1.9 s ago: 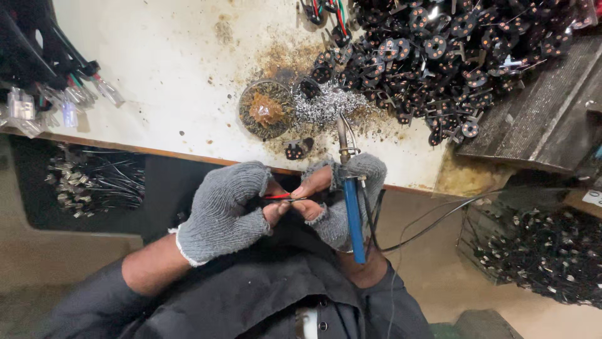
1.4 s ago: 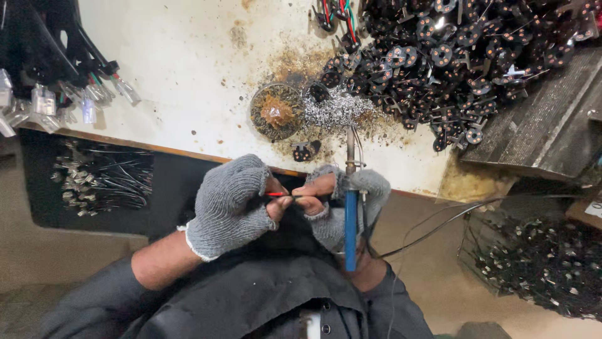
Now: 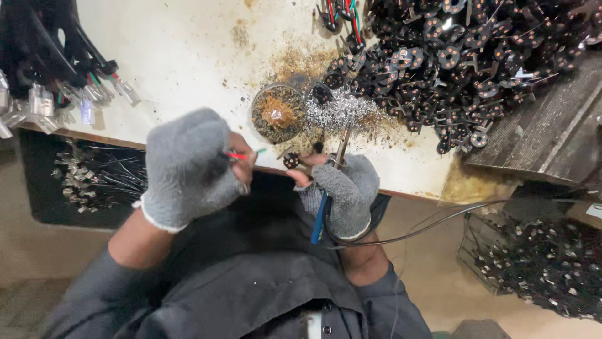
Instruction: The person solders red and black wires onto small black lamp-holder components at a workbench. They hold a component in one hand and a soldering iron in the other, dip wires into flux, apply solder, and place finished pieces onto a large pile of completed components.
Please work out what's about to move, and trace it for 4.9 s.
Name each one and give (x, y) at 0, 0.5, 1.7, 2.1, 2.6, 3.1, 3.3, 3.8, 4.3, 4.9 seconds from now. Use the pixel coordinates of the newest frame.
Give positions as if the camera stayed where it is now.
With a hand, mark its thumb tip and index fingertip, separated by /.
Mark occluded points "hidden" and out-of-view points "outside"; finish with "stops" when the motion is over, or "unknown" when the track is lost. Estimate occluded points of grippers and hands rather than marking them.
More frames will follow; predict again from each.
blue-handled soldering iron: (328, 188) (345, 202) (329, 216) (338, 217) (336, 217) (327, 218) (330, 219) (332, 216) (355, 198) (340, 174)
black cable with red and green wires: (233, 155) (280, 171) stops
left hand: (251, 153)/(241, 155) (280, 181)/(272, 168) (280, 185)/(268, 169) (281, 184)/(269, 169) (282, 186)/(269, 167) (280, 185)/(268, 168) (280, 185)/(269, 169) (281, 184)/(268, 169) (281, 188)/(268, 169) (280, 184)/(274, 163)
right hand: (290, 171)/(308, 172) (321, 226)/(329, 180) (312, 206)/(314, 191) (317, 208)/(320, 192) (319, 208)/(318, 196) (305, 210)/(310, 198) (306, 214)/(313, 200) (317, 207)/(319, 196) (327, 207)/(330, 184) (304, 162)/(309, 155)

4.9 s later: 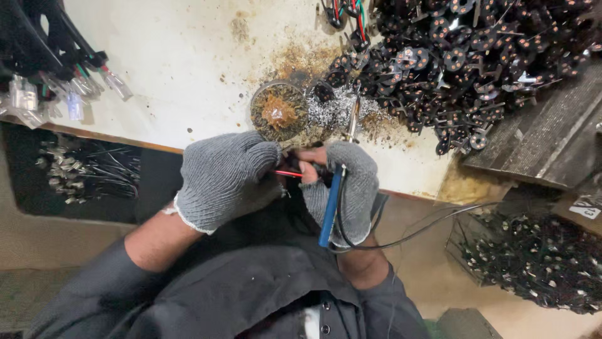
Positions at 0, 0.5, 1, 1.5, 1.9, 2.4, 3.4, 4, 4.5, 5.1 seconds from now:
blue-handled soldering iron: (339, 174) (354, 175) (356, 188) (355, 187) (351, 195) (359, 176) (358, 179) (354, 192) (334, 194) (327, 184)
black cable with red and green wires: (280, 172) (290, 178) (298, 181) (293, 189) (290, 191) (211, 103) (215, 105) (248, 204) (280, 219) (279, 164)
round black lamp-holder component: (292, 157) (296, 158) (305, 158) (303, 159) (296, 148) (230, 63) (231, 68) (277, 170) (304, 183) (287, 159)
left hand: (277, 183)/(271, 162) (282, 186)/(276, 176) (289, 187)/(284, 179) (281, 200)/(279, 185) (290, 196)/(275, 187) (238, 111)/(222, 108) (240, 117)/(224, 113) (257, 225)/(245, 209) (284, 235)/(272, 221) (271, 175)/(270, 169)
right hand: (302, 162)/(308, 154) (310, 167)/(339, 155) (299, 185)/(339, 172) (308, 199)/(350, 169) (300, 200)/(309, 189) (321, 156)/(348, 154) (318, 158)/(347, 157) (301, 185)/(324, 169) (291, 191)/(297, 173) (286, 175)/(302, 156)

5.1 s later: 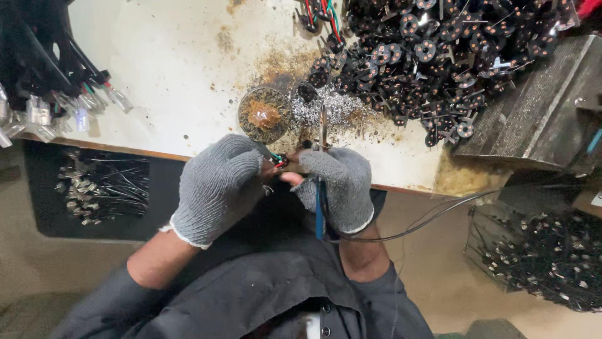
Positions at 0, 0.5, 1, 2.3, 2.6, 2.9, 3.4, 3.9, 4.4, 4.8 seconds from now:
blue-handled soldering iron: (321, 181) (320, 182) (324, 185) (324, 212) (331, 215) (330, 215) (323, 216) (327, 216) (330, 217) (365, 176)
left hand: (266, 176)/(264, 168) (274, 170)/(265, 168) (276, 170)/(266, 163) (280, 170)/(270, 165) (279, 170)/(269, 163) (280, 170)/(270, 164) (280, 170)/(269, 166) (278, 171)/(268, 164) (278, 169)/(267, 166) (281, 165)/(265, 168)
right hand: (281, 175)/(295, 156) (282, 178)/(296, 160) (284, 189)/(298, 157) (306, 202)/(305, 190) (312, 207)/(312, 193) (310, 206)/(310, 192) (304, 208)/(301, 197) (309, 202)/(308, 194) (310, 205)/(312, 196) (354, 180)/(359, 146)

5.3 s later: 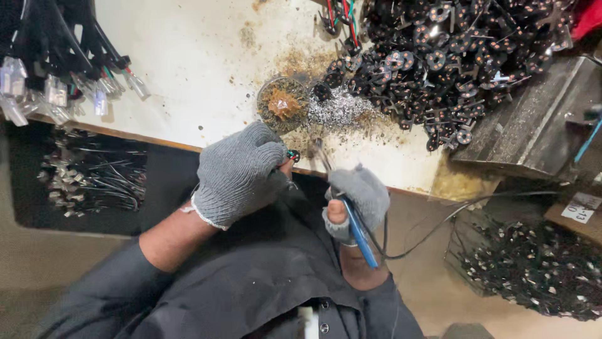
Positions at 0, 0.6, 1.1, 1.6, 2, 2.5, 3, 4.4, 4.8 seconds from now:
blue-handled soldering iron: (347, 203) (331, 211) (362, 185) (360, 129) (365, 140) (336, 171) (333, 164) (345, 183) (338, 178)
black cable with red and green wires: (285, 158) (285, 159) (286, 158) (285, 160) (286, 158) (288, 156) (286, 156) (253, 177) hidden
round black lamp-holder component: (293, 155) (293, 156) (293, 156) (294, 156) (293, 154) (294, 154) (293, 155) (312, 163) hidden
left hand: (290, 162)/(278, 163) (289, 166)/(277, 163) (289, 165)/(278, 164) (289, 163)/(282, 161) (289, 162)/(279, 162) (290, 163)/(279, 161) (288, 164)/(279, 160) (235, 193)/(235, 171) (379, 99)/(429, 17)
right hand: (325, 196)/(330, 177) (310, 203)/(314, 191) (342, 191)/(355, 166) (327, 106)/(358, 91) (332, 124)/(350, 114) (316, 153)/(324, 141) (317, 151)/(317, 139) (323, 163)/(323, 146) (318, 144)/(328, 138)

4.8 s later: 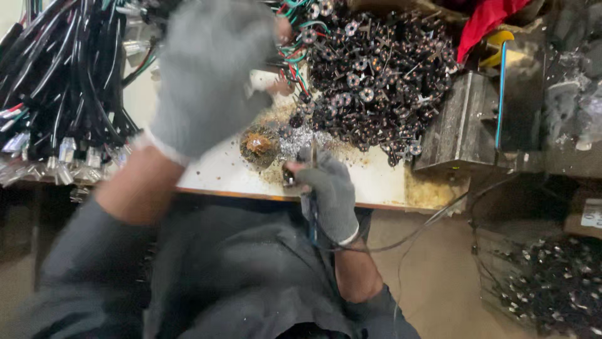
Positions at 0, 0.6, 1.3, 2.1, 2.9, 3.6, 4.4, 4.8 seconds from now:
blue-handled soldering iron: (313, 195) (314, 191) (349, 205) (331, 221) (333, 212) (348, 195) (317, 189) (312, 191)
black cable with red and green wires: hidden hidden (261, 209) (272, 230) (266, 225) (226, 180) (222, 154) (223, 155)
left hand: (307, 116)/(309, 62) (83, 132)/(71, 119) (233, 231)/(229, 221) (275, 233)/(265, 236) (274, 234)/(275, 223) (242, 177)/(231, 181) (238, 158)/(229, 155) (238, 157)/(230, 154)
right hand: (293, 171)/(298, 163) (292, 182)/(293, 167) (312, 206)/(323, 192) (288, 221)/(287, 219) (291, 226)/(325, 195) (305, 189)/(315, 187) (293, 179)/(303, 172) (286, 184)/(291, 173)

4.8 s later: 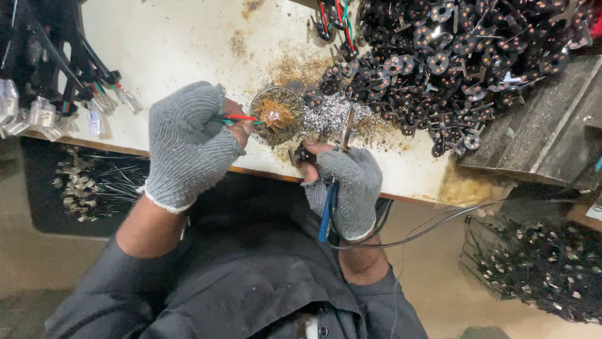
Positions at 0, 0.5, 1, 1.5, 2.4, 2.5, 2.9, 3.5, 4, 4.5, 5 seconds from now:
blue-handled soldering iron: (334, 179) (326, 188) (337, 206) (329, 217) (330, 222) (325, 221) (326, 221) (330, 219) (334, 222) (325, 224) (327, 224)
black cable with red and green wires: (228, 119) (261, 185) (277, 175) stops
round black lamp-holder component: (303, 153) (287, 168) stops
left hand: (247, 124)/(237, 118) (268, 196)/(265, 180) (275, 186)/(272, 174) (279, 187)/(271, 170) stops
right hand: (303, 163)/(311, 153) (282, 191)/(307, 168) (318, 221)/(326, 180) (312, 211)/(313, 197) (307, 212)/(311, 199) (303, 213)/(307, 202) (306, 211)/(309, 200) (312, 214)/(315, 201) (315, 216)/(316, 200) (303, 218)/(306, 204) (308, 218)/(310, 203)

